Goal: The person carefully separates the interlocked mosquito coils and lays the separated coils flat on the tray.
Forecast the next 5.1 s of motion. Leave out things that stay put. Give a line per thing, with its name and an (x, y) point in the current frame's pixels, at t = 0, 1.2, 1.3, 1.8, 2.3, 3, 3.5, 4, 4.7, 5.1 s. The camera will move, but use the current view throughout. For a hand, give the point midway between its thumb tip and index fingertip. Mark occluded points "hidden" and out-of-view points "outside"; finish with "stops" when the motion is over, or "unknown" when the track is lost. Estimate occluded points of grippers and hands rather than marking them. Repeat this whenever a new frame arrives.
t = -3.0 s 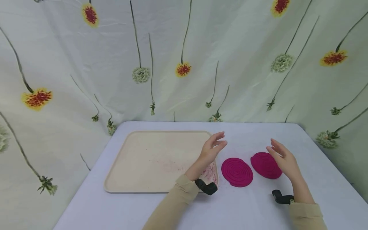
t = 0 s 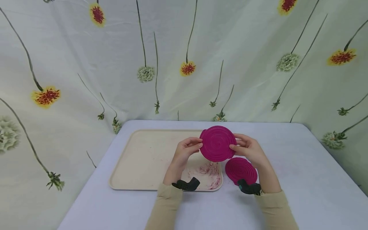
pink spiral mosquito coil: (218, 144) (212, 144) (212, 144) (212, 145) (213, 147) (209, 147) (205, 144) (204, 154) (204, 153) (204, 140)
pink spiral mosquito coil: (218, 144) (212, 144) (212, 144) (212, 145) (214, 147) (216, 147) (224, 141) (224, 152) (224, 151) (224, 139)
left hand: (195, 143) (202, 142) (202, 142) (203, 144) (205, 146) (203, 146) (191, 139) (191, 148) (192, 144) (189, 137)
right hand: (223, 141) (207, 143) (207, 143) (206, 144) (207, 146) (210, 145) (219, 141) (220, 149) (220, 146) (221, 137)

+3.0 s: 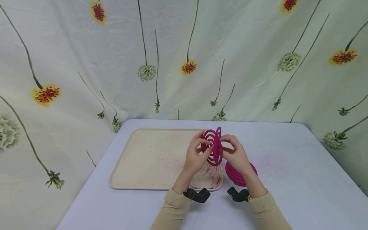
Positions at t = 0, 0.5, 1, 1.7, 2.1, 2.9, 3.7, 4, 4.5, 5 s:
pink spiral mosquito coil: (210, 146) (206, 143) (205, 154) (205, 152) (205, 139) (208, 156) (205, 157) (204, 156) (204, 146) (205, 135)
pink spiral mosquito coil: (217, 146) (225, 141) (225, 152) (225, 150) (225, 138) (225, 154) (226, 156) (228, 155) (226, 145) (229, 135)
left hand: (204, 145) (192, 138) (192, 147) (192, 143) (190, 136) (196, 149) (194, 149) (193, 147) (191, 137) (189, 132)
right hand: (211, 144) (220, 141) (221, 149) (221, 145) (222, 137) (221, 148) (222, 151) (223, 149) (223, 139) (228, 131)

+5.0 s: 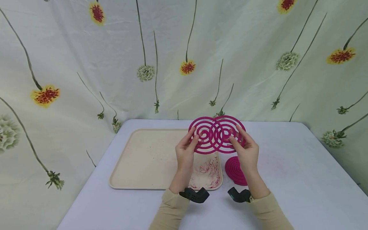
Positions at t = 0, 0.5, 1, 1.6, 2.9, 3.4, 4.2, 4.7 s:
pink spiral mosquito coil: (204, 135) (204, 148) (204, 152) (206, 135) (206, 139) (205, 149) (201, 134) (207, 145)
pink spiral mosquito coil: (228, 134) (225, 140) (227, 148) (224, 134) (229, 141) (227, 150) (229, 135) (232, 142)
left hand: (188, 131) (192, 144) (191, 144) (192, 135) (191, 141) (194, 146) (191, 133) (194, 144)
right hand: (226, 131) (224, 135) (223, 144) (221, 136) (230, 136) (226, 146) (228, 136) (230, 142)

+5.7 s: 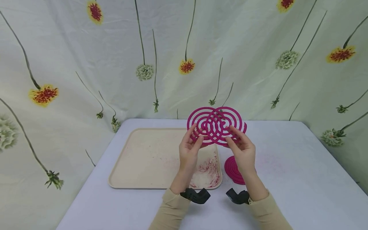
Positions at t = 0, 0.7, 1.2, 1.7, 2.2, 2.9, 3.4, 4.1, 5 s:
pink spiral mosquito coil: (204, 126) (202, 136) (196, 131) (201, 140) (199, 131) (199, 127) (201, 144) (206, 132) (204, 141)
pink spiral mosquito coil: (225, 126) (229, 137) (226, 132) (230, 141) (228, 131) (229, 128) (231, 139) (236, 124) (232, 129)
left hand: (192, 130) (189, 136) (184, 132) (188, 137) (186, 131) (187, 131) stops
right hand: (222, 132) (226, 134) (226, 131) (228, 139) (226, 131) (228, 131) (228, 139) (235, 128) (234, 131)

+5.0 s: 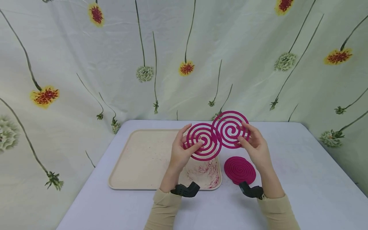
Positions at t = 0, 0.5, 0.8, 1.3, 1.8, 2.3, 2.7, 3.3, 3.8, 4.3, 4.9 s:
pink spiral mosquito coil: (204, 141) (202, 136) (205, 143) (204, 141) (202, 139) (193, 138) (188, 137) (181, 138) (179, 137) (173, 135) (174, 139)
pink spiral mosquito coil: (231, 130) (229, 131) (230, 130) (232, 126) (232, 124) (225, 129) (223, 138) (219, 137) (214, 137) (209, 135) (204, 138)
left hand: (189, 133) (186, 132) (188, 136) (188, 136) (186, 134) (178, 133) (172, 132) (165, 132) (161, 130) (157, 129) (159, 134)
right hand: (233, 131) (232, 136) (233, 134) (233, 133) (232, 132) (228, 134) (228, 139) (225, 138) (222, 134) (213, 135) (208, 137)

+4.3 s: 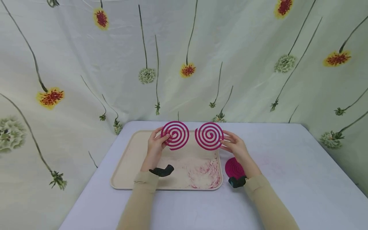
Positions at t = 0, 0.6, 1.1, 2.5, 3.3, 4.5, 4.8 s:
pink spiral mosquito coil: (210, 136) (205, 139) (205, 140) stops
left hand: (158, 130) (161, 134) (161, 136) (180, 130) (217, 150) (226, 155) (226, 154)
right hand: (214, 135) (209, 137) (207, 138) (222, 132) (243, 148) (244, 160) (243, 159)

